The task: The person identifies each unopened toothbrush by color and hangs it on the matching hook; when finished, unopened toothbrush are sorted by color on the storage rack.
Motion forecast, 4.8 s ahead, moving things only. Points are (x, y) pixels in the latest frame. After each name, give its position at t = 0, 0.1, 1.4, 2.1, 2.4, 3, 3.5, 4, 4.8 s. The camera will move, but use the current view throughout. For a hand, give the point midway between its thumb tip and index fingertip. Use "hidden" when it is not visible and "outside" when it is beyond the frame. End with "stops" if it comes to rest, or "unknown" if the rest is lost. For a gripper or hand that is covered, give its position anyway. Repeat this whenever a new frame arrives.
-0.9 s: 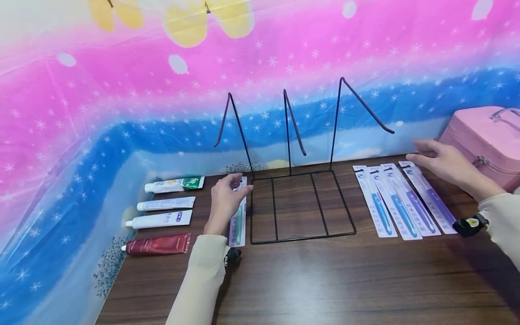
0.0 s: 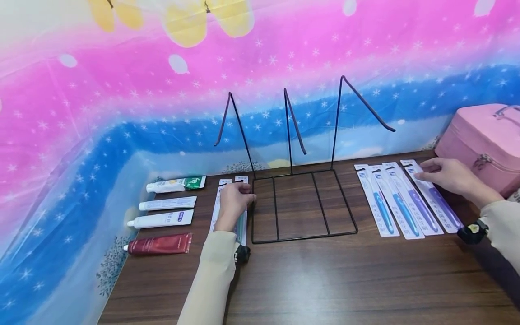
purple toothbrush in package: (431, 196) (431, 196) (429, 192) (428, 190) (435, 185) (430, 170) (406, 157) (397, 155) (385, 155)
right hand: (404, 170) (404, 170) (409, 173) (404, 170) (410, 163) (410, 145) (398, 140) (394, 139) (384, 140)

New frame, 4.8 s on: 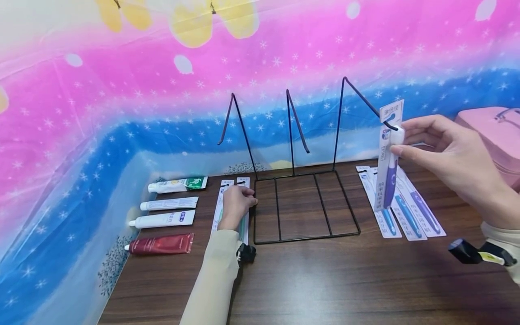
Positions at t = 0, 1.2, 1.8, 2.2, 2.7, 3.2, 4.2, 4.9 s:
purple toothbrush in package: (388, 156) (354, 133) (349, 124) stops
right hand: (387, 141) (352, 118) (345, 111) (349, 116) (372, 132) (394, 148) (392, 172) (391, 175)

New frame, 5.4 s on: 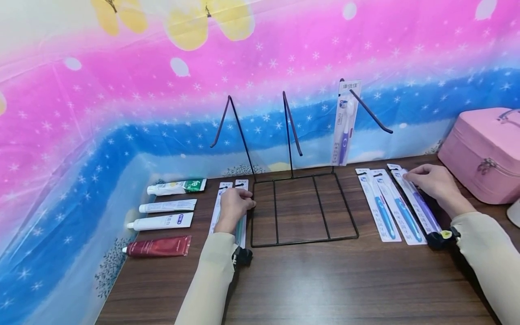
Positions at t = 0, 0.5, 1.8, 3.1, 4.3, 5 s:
purple toothbrush in package: (417, 201) (418, 189) (390, 160) (360, 148) (351, 130) (350, 132)
right hand: (395, 173) (399, 162) (390, 141) (360, 131) (348, 122) (366, 146)

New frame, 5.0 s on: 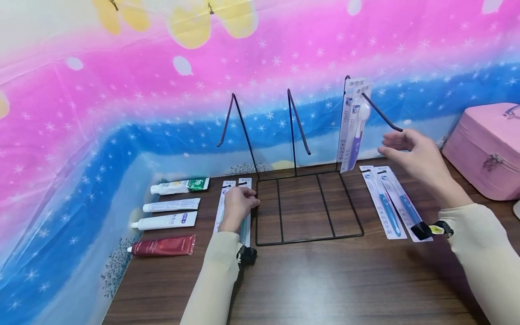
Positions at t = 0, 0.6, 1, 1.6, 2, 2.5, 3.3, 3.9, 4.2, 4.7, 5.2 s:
blue toothbrush in package: (403, 202) (403, 202) (403, 202) (403, 202) (405, 203) (407, 196) (406, 171) (414, 150) (417, 149) (370, 176) (330, 189)
right hand: (371, 143) (382, 155) (382, 165) (380, 175) (382, 177) (386, 168) (394, 144) (414, 126) (423, 123) (374, 154) (330, 170)

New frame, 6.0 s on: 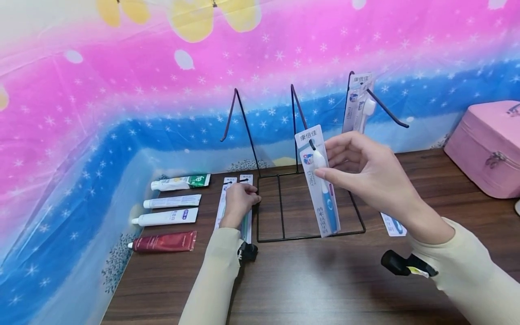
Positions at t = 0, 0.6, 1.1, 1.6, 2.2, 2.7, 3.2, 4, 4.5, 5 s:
blue toothbrush in package: (319, 182) (307, 163) (304, 147) (301, 138) (298, 135) stops
blue toothbrush in package: (394, 225) (394, 225) (394, 225) (394, 225) (394, 225) (394, 225) (394, 225) (386, 201) (394, 197) (406, 189)
right hand: (314, 162) (302, 144) (298, 128) (295, 120) (304, 128) (327, 152) (359, 160) (364, 171) (370, 170) (383, 155)

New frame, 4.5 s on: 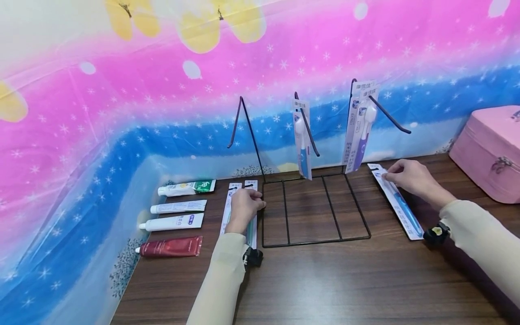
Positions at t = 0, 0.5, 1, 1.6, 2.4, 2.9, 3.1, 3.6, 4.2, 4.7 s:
blue toothbrush in package: (397, 201) (408, 192) (416, 170) (407, 170) (346, 199) (339, 194) (334, 191) (322, 173) (314, 158) (312, 153)
right hand: (375, 174) (386, 160) (410, 145) (407, 146) (334, 177) (321, 176) (318, 172) (310, 156) (304, 140) (300, 132)

